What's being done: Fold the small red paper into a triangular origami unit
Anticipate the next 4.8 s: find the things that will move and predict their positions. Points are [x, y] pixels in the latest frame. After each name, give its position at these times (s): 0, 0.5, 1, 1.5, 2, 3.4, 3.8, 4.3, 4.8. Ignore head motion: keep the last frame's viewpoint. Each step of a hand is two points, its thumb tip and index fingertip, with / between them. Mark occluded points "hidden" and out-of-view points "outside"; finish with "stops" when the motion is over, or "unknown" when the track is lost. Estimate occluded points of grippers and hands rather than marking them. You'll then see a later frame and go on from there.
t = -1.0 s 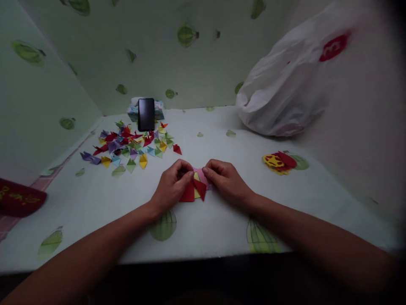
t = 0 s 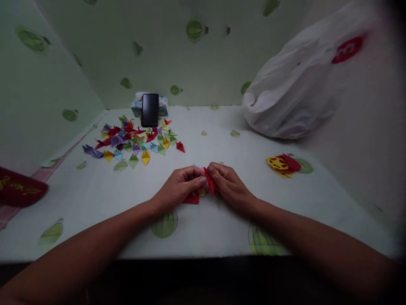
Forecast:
small folded red origami paper: [209, 181] [210, 184] [210, 184] [210, 183] [200, 173] [205, 174] [207, 176] [207, 178] [205, 183]
left hand: [209, 178]/[206, 183] [209, 180]/[207, 186] [211, 180]/[205, 187] [210, 182]/[206, 187] [197, 175]/[194, 180] [199, 172]/[199, 176] [201, 176]/[201, 182] [197, 167]/[200, 165] [203, 171]/[200, 179]
right hand: [207, 166]/[214, 184] [207, 166]/[211, 187] [206, 166]/[210, 186] [206, 166]/[213, 186] [200, 176]/[200, 173] [210, 181]/[205, 170] [214, 179]/[208, 170] [215, 174]/[208, 176] [208, 181]/[201, 177]

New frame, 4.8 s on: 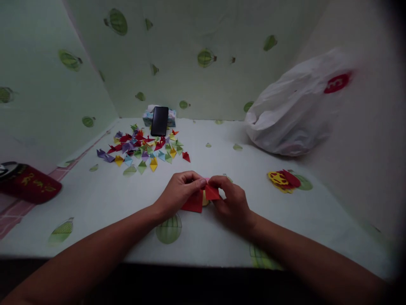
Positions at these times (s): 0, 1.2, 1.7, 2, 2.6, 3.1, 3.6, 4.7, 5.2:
small folded red origami paper: [211, 191] [205, 188] [207, 183] [211, 179] [208, 176] [209, 179] [209, 180] [210, 182] [210, 183]
left hand: [209, 181]/[205, 187] [205, 178]/[201, 185] [205, 177]/[202, 183] [204, 177]/[201, 180] [207, 180]/[202, 174] [207, 181]/[203, 180] [208, 180]/[207, 180] [206, 183]/[207, 183] [205, 182]/[211, 182]
right hand: [213, 190]/[207, 185] [212, 188]/[209, 183] [211, 181]/[213, 177] [220, 173]/[219, 176] [211, 182]/[211, 185] [213, 179]/[213, 183] stops

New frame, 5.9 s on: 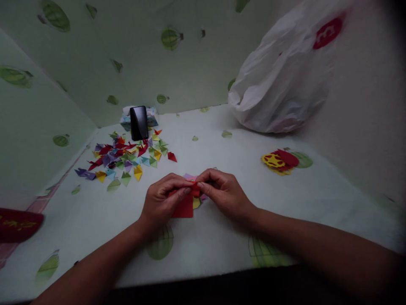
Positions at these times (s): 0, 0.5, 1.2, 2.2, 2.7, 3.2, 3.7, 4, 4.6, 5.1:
small folded red origami paper: [193, 187] [193, 187] [191, 199] [192, 198] [193, 199] [193, 199] [193, 198] [192, 196] [191, 197] [191, 200]
left hand: [189, 188]/[194, 188] [190, 186]/[190, 183] [191, 194]/[190, 198] [192, 191]/[188, 197] [193, 192]/[188, 197] [192, 192]/[188, 198] [194, 191]/[189, 196] [195, 192]/[187, 195] [193, 193]/[190, 199] [195, 195]/[190, 199]
right hand: [196, 185]/[197, 188] [200, 184]/[196, 190] [194, 193]/[195, 199] [193, 192]/[198, 196] [193, 193]/[197, 197] [193, 192]/[198, 195] [195, 192]/[201, 195] [195, 193]/[199, 195] [196, 194]/[201, 196] [194, 197]/[200, 198]

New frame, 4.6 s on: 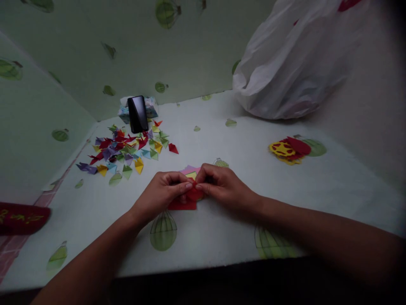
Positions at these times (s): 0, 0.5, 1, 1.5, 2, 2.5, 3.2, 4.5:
small folded red origami paper: [193, 189] [194, 193] [192, 190] [193, 191] [194, 190] [192, 185] [192, 185] [193, 178]
left hand: [196, 185]/[192, 191] [198, 188]/[192, 191] [194, 180]/[192, 184] [195, 181]/[193, 185] [196, 180]/[195, 187] [189, 176]/[186, 183] [190, 174]/[188, 181] [197, 182]/[194, 188]
right hand: [199, 186]/[204, 188] [197, 190]/[203, 190] [193, 188]/[196, 185] [197, 185]/[201, 189] [198, 184]/[204, 189] [195, 176]/[198, 181] [193, 185]/[202, 192] [194, 174]/[204, 182]

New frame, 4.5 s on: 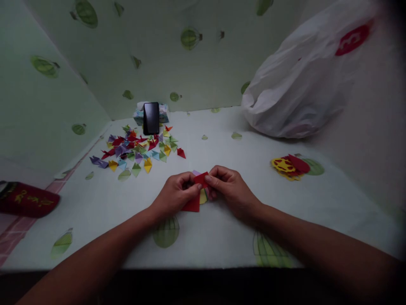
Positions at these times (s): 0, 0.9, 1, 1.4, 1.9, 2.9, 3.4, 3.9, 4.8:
left hand: [204, 185]/[200, 190] [202, 178]/[196, 187] [203, 181]/[196, 190] [202, 180]/[197, 189] [202, 182]/[197, 169] [201, 181]/[199, 176] [199, 181]/[197, 179] [199, 180]/[195, 178] [199, 185]/[196, 184]

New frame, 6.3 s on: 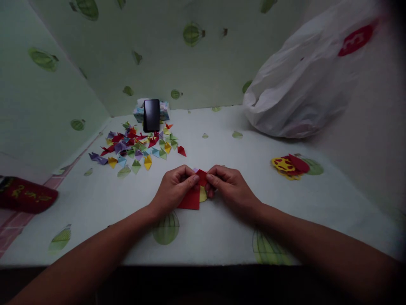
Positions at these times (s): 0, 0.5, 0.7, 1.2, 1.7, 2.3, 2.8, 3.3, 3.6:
left hand: [202, 177]/[197, 181] [200, 176]/[195, 173] [201, 177]/[196, 174] [201, 177]/[197, 175] [197, 172]/[196, 171] [200, 178]/[199, 170] [201, 178]/[199, 175] [203, 177]/[200, 178] [198, 172]/[197, 174]
right hand: [205, 175]/[208, 185] [205, 175]/[207, 174] [205, 177]/[206, 173] [205, 177]/[206, 173] [200, 184]/[201, 174] [205, 171]/[204, 173] [202, 178]/[205, 176] [202, 177]/[206, 181] [202, 177]/[204, 178]

